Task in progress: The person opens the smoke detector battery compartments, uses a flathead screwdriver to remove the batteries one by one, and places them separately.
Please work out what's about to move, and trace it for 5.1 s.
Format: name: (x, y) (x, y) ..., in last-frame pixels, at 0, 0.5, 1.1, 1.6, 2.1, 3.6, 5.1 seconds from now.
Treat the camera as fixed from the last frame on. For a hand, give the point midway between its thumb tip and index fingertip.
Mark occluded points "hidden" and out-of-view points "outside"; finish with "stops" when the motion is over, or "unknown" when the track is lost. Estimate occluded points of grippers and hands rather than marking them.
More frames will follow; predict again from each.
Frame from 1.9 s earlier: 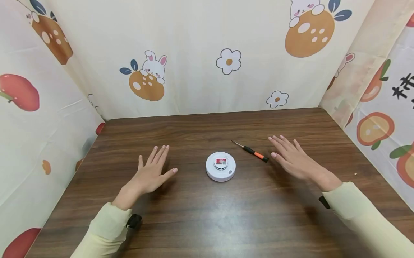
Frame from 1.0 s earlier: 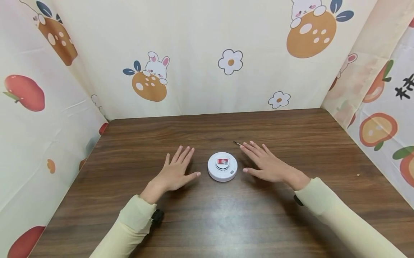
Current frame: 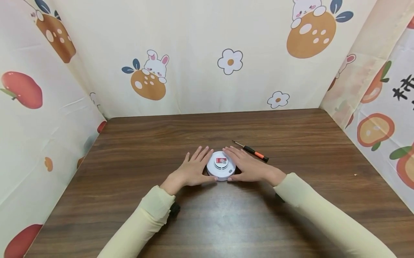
right hand: (226, 165) (225, 165) (224, 166) (225, 165) (227, 162) (233, 159) (230, 151)

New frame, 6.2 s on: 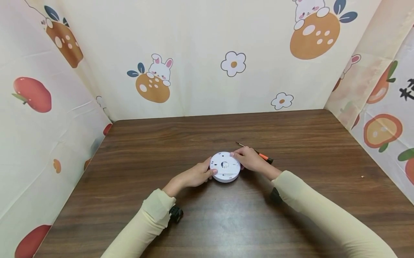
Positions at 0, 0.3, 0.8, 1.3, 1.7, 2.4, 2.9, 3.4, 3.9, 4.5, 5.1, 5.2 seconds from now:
white plastic cover plate: (225, 165) (224, 165) (224, 165) (225, 165) (225, 165) (225, 165) (225, 165) (225, 164) (230, 153) (236, 140) (241, 135) (243, 135)
right hand: (231, 158) (229, 155) (231, 165) (232, 164) (233, 164) (233, 164) (233, 162) (233, 156) (238, 146) (246, 136) (252, 132) (253, 133)

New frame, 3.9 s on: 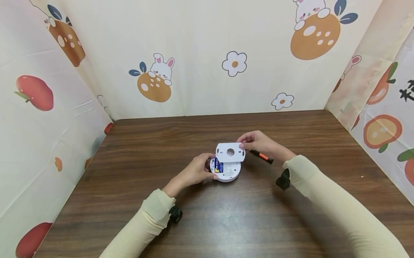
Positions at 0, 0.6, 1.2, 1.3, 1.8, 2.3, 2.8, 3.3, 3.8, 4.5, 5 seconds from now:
white plastic cover plate: (230, 152) (237, 139) (242, 135) (243, 135) (248, 135) stops
right hand: (239, 146) (247, 135) (252, 132) (253, 132) (258, 134) (259, 135) (258, 136) (258, 136) (257, 136) (251, 148) (251, 150)

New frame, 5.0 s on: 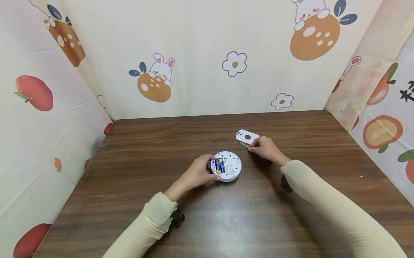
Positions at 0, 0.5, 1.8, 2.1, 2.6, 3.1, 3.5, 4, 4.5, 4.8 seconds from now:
black and orange screwdriver: (255, 151) (255, 152) (251, 164) (253, 165) (250, 164) (249, 164) (251, 166) stops
right hand: (251, 150) (250, 152) (250, 166) (251, 169) (250, 168) (248, 169) (250, 171) stops

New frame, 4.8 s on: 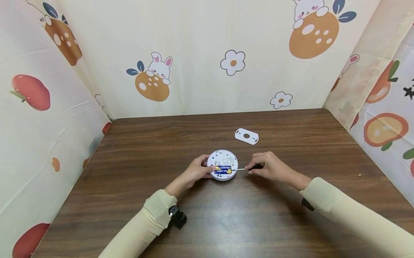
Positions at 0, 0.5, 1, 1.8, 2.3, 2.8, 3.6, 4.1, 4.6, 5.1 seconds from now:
black and orange screwdriver: (252, 168) (252, 168) (251, 168) (252, 168) (254, 166) (253, 166) (255, 166) (251, 160) (248, 156) (247, 158)
right hand: (249, 173) (248, 173) (248, 173) (249, 172) (252, 170) (252, 169) (253, 169) (249, 164) (247, 161) (246, 162)

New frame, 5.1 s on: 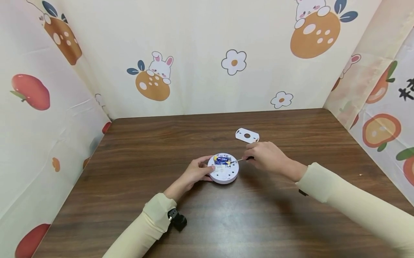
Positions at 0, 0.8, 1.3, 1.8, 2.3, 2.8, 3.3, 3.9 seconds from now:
black and orange screwdriver: (248, 158) (250, 162) (250, 162) (251, 163) (251, 163) (254, 159) (260, 152) (261, 151)
right hand: (247, 162) (249, 166) (248, 166) (247, 166) (248, 166) (251, 162) (258, 154) (259, 152)

